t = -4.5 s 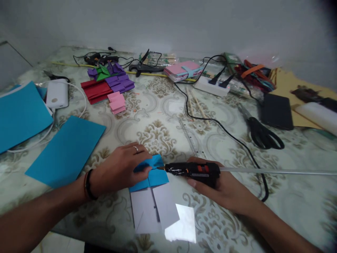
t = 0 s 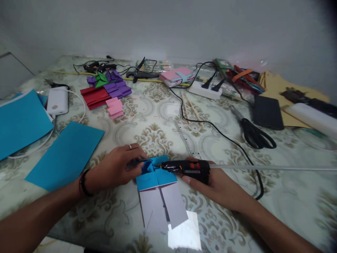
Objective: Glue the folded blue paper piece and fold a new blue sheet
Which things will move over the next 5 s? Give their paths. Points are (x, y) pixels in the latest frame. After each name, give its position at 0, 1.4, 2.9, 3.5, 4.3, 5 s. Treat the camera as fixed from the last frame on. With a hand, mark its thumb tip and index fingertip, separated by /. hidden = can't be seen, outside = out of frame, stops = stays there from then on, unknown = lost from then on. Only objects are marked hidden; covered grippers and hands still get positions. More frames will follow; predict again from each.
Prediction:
black and orange hot glue gun: (194, 169) (192, 169) (196, 164) (195, 163) (195, 164) (203, 156)
folded blue and white paper piece: (160, 191) (164, 192) (151, 177) (151, 176) (148, 153) (147, 147)
left hand: (142, 164)/(146, 163) (145, 166)/(146, 167) (142, 164)/(146, 160) (141, 162)/(146, 154) (133, 144)/(135, 140) (125, 132)/(127, 128)
right hand: (181, 176)/(176, 175) (181, 176)/(176, 176) (182, 170)/(184, 178) (182, 172)/(181, 175) (183, 173)/(184, 178) (189, 164)/(195, 176)

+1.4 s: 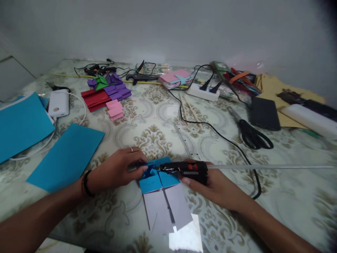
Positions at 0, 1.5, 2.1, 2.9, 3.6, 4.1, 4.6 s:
black and orange hot glue gun: (192, 170) (195, 164) (194, 164) (195, 165) (202, 156) (236, 165) (274, 175)
folded blue and white paper piece: (164, 193) (151, 178) (151, 176) (148, 154) (146, 148) stops
left hand: (145, 167)/(146, 168) (142, 165)/(146, 161) (141, 163)/(146, 155) (133, 145)/(135, 142) (126, 133)/(127, 130) (67, 154)/(57, 149) (61, 156)/(53, 144)
right hand: (180, 176)/(176, 177) (181, 171)/(183, 178) (182, 172)/(180, 176) (182, 173)/(183, 179) (188, 165)/(194, 176) unknown

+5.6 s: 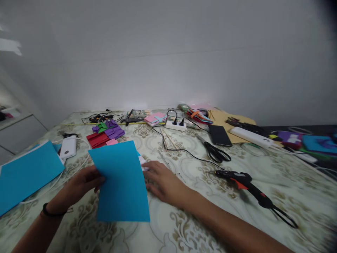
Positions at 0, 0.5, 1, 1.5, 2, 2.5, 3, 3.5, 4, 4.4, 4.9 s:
folded blue and white paper piece: (142, 161) (142, 154) (143, 149) (143, 145) stops
blue paper sheet: (121, 181) (138, 191) (140, 198) (136, 171) (141, 185) (146, 198) (146, 195) (142, 190) (142, 186) (142, 184) (143, 189)
left hand: (107, 178)/(102, 185) (125, 178)/(128, 177) (128, 181)/(121, 184) (123, 166)/(114, 171) (130, 174)/(133, 170) (135, 189)/(142, 182) (136, 188)/(143, 181) (135, 193)/(143, 187) (135, 178)/(138, 166) (134, 175)/(138, 167) (134, 177)/(139, 174)

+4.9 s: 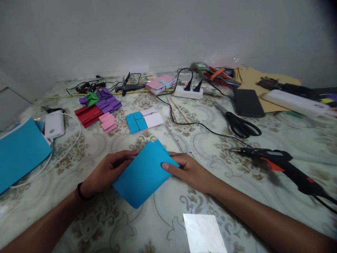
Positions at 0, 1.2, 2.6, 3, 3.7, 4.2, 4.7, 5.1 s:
blue paper sheet: (145, 174) (156, 207) (157, 210) (155, 209) (159, 212) (156, 210) (152, 210) (153, 210)
left hand: (133, 160)/(140, 155) (140, 181)/(147, 155) (142, 179)/(146, 171) (142, 177)/(146, 171) (142, 184)/(141, 182) (141, 178)/(137, 179) (140, 176)/(143, 170) (140, 176)/(144, 171)
right hand: (161, 164)/(165, 177) (162, 182)/(177, 186) (158, 179)/(171, 185) (158, 175)/(161, 178) (159, 176)/(164, 180) (159, 173)/(168, 179) (160, 174)/(167, 181) (159, 176)/(165, 182)

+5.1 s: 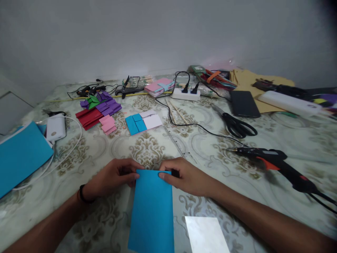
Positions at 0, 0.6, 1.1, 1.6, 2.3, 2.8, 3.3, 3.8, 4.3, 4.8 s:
blue paper sheet: (152, 209) (147, 193) (149, 183) (150, 184) (151, 186) stops
left hand: (140, 176)/(143, 172) (136, 164)/(138, 160) (134, 160)/(134, 155) (135, 161)/(134, 156) (135, 162)/(135, 157) (135, 160)/(135, 158) (134, 160)/(134, 158) stops
right hand: (158, 176)/(164, 182) (158, 163)/(155, 158) (159, 164)/(154, 145) (160, 166)/(152, 148) (161, 167)/(154, 153) stops

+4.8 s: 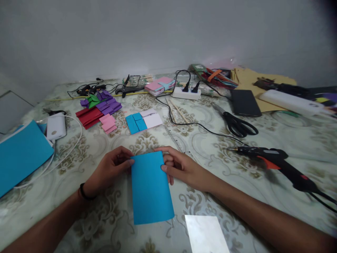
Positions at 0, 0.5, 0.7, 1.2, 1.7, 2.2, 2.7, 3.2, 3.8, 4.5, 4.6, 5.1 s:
blue paper sheet: (151, 187) (151, 187) (151, 189) (152, 187) (152, 188) (152, 188) (150, 191) (149, 191) (149, 192) (146, 196) (145, 197) (145, 198)
right hand: (160, 166)/(154, 153) (160, 166)/(154, 153) (160, 166)/(154, 153) (160, 166)/(153, 154) (160, 166)/(153, 154) (160, 166)/(154, 155) (160, 166)/(153, 158) (160, 166)/(154, 158) (160, 167)/(154, 159) (160, 167)/(155, 163) stops

